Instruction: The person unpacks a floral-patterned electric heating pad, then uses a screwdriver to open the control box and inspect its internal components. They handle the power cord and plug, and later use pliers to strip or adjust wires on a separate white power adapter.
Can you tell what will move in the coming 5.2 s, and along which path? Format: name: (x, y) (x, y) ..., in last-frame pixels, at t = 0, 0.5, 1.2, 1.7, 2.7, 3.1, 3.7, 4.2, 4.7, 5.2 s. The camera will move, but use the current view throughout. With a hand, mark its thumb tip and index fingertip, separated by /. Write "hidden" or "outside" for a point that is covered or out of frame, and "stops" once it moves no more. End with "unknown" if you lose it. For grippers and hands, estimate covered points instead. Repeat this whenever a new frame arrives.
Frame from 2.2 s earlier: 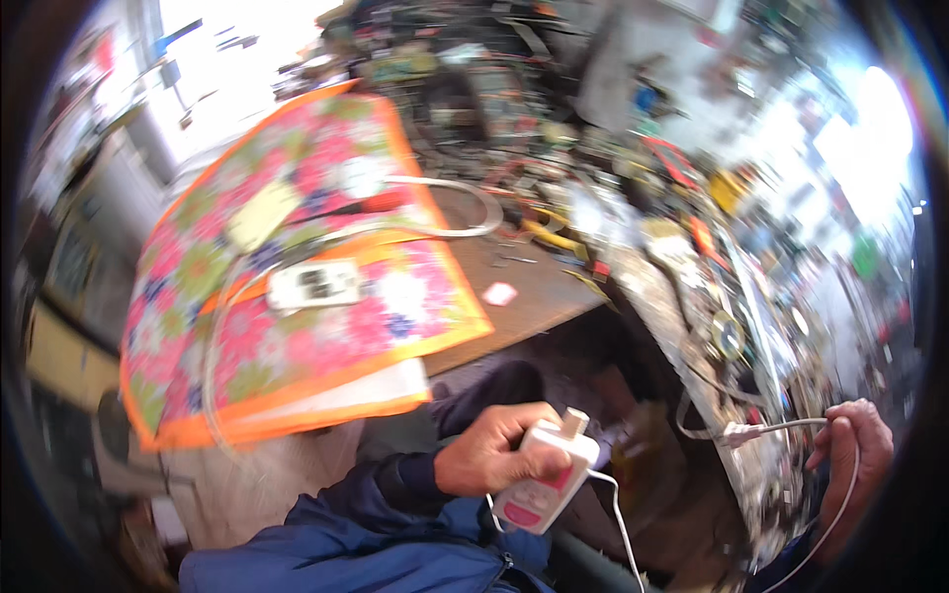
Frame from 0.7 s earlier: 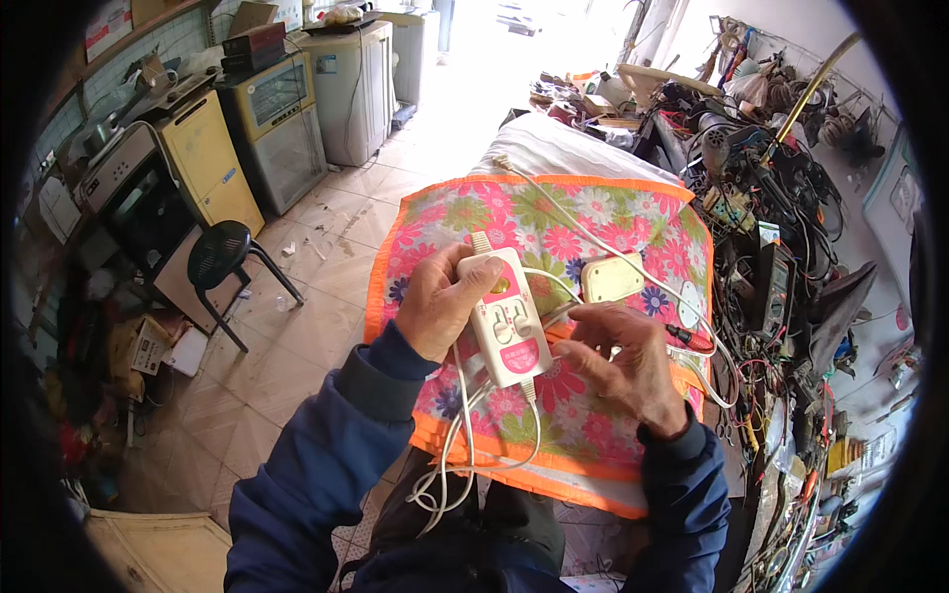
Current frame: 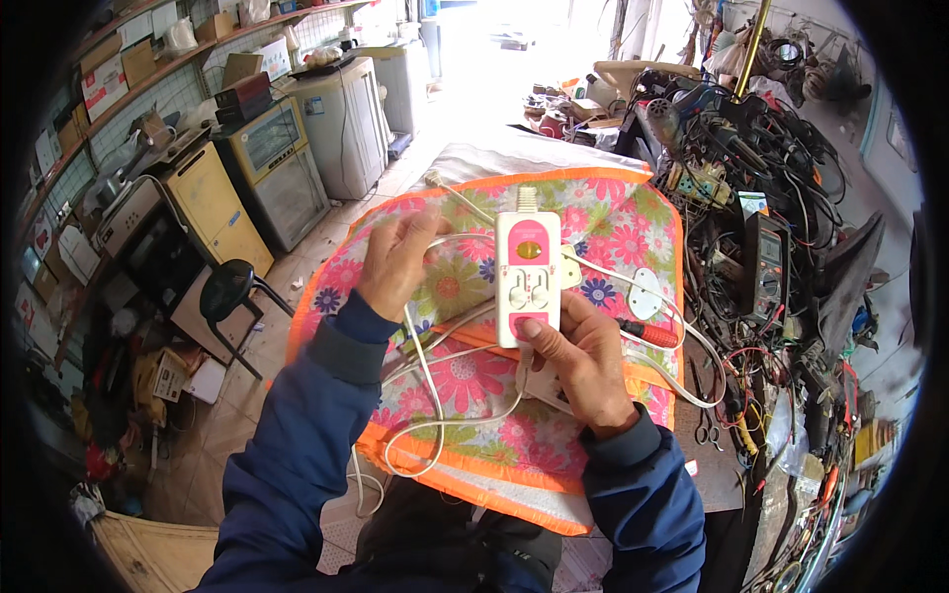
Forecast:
white and pink control box with cord: (528, 279) (534, 274) (475, 261) (469, 256) (450, 258) (453, 266) (456, 274) (464, 273) (465, 259) (496, 273)
red-handled screwdriver: (635, 328) (635, 328) (635, 328) (635, 328) (635, 328) (635, 328) (635, 328) (632, 327) (649, 329) (654, 293)
left hand: (434, 218)/(445, 231) (522, 315)/(514, 258) (446, 246)/(502, 244) (467, 294)/(494, 245) (404, 213)/(478, 234) (408, 216)/(484, 245) (421, 222)/(482, 244) (424, 222)/(493, 247) (440, 203)/(489, 218) (453, 205)/(524, 241)
right hand: (525, 323)/(523, 299) (520, 335)/(543, 290) (491, 384)/(492, 363) (552, 342)/(561, 333) (629, 305)/(633, 298) (644, 296)/(645, 295) (524, 464)/(529, 453) (646, 327)/(646, 312) (651, 335)/(652, 324) (680, 302)/(687, 292)

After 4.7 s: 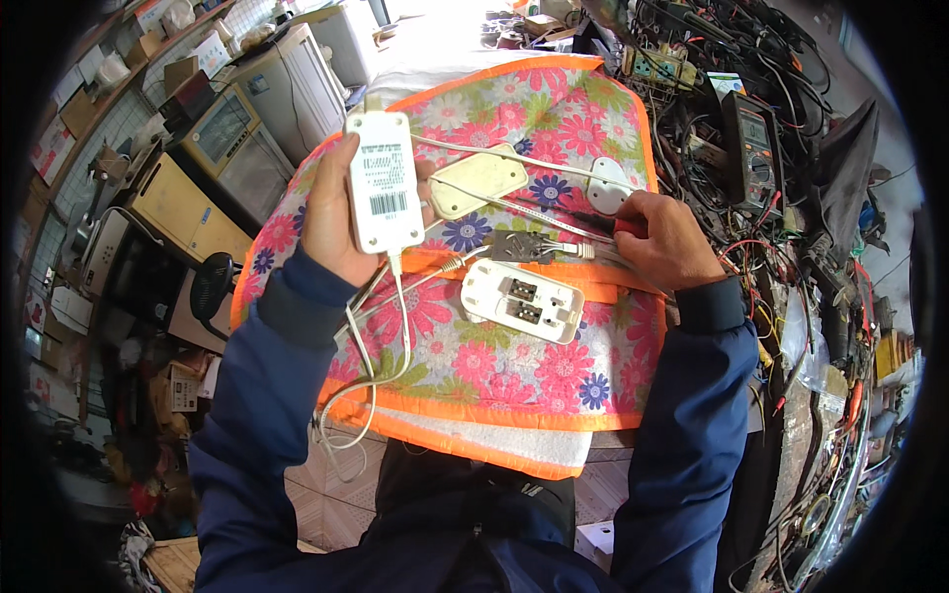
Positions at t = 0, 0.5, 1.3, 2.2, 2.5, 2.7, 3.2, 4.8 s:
white and pink control box with cord: (384, 182) (416, 189) (414, 193) (427, 201) (429, 200) (427, 201) (427, 200) (450, 228)
red-handled screwdriver: (623, 227) (602, 175) (537, 240) (531, 236) (531, 243) (531, 242) (533, 245) (583, 206)
left hand: (340, 131)/(405, 134) (352, 128)/(446, 148) (348, 133)/(438, 150) (375, 139)/(447, 162) (378, 140)/(449, 162) (375, 137)/(447, 160) (375, 139)/(447, 160) (409, 156)/(490, 184)
right hand: (626, 233)/(627, 222) (642, 185)/(651, 173) (566, 253)/(597, 218) (558, 244)/(573, 230) (568, 257)/(573, 237) (566, 249)/(574, 229) (567, 253)/(572, 233) (610, 227)/(628, 213)

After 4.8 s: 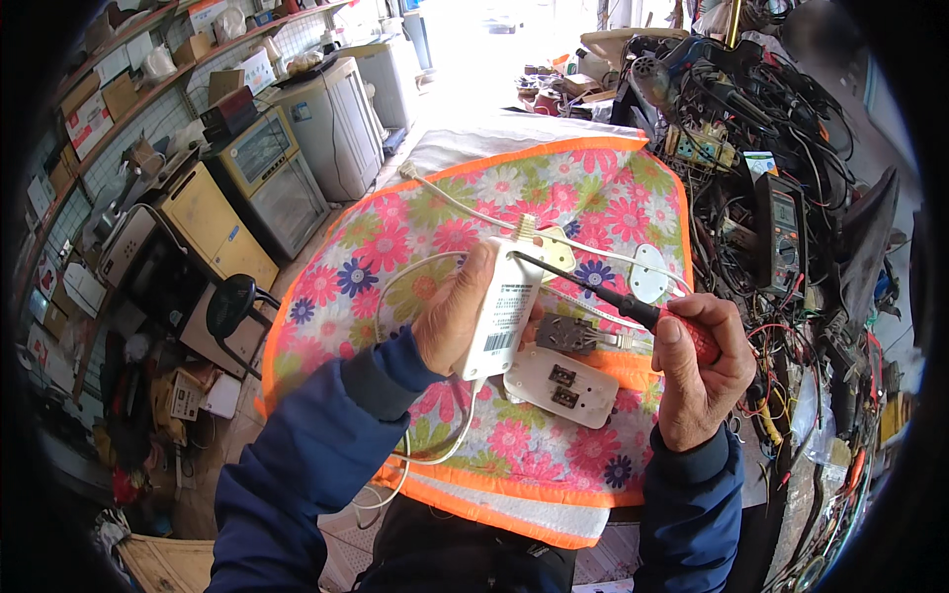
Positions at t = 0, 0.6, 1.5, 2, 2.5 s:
left hand: (471, 234)/(541, 266) (510, 264)/(534, 240) (493, 249)/(539, 274) (504, 257)/(537, 255) (502, 257)/(539, 265)
right hand: (655, 325)/(671, 311) (664, 342)/(685, 326) (669, 339)/(676, 312) (679, 327)/(692, 294) (668, 326)/(678, 304)

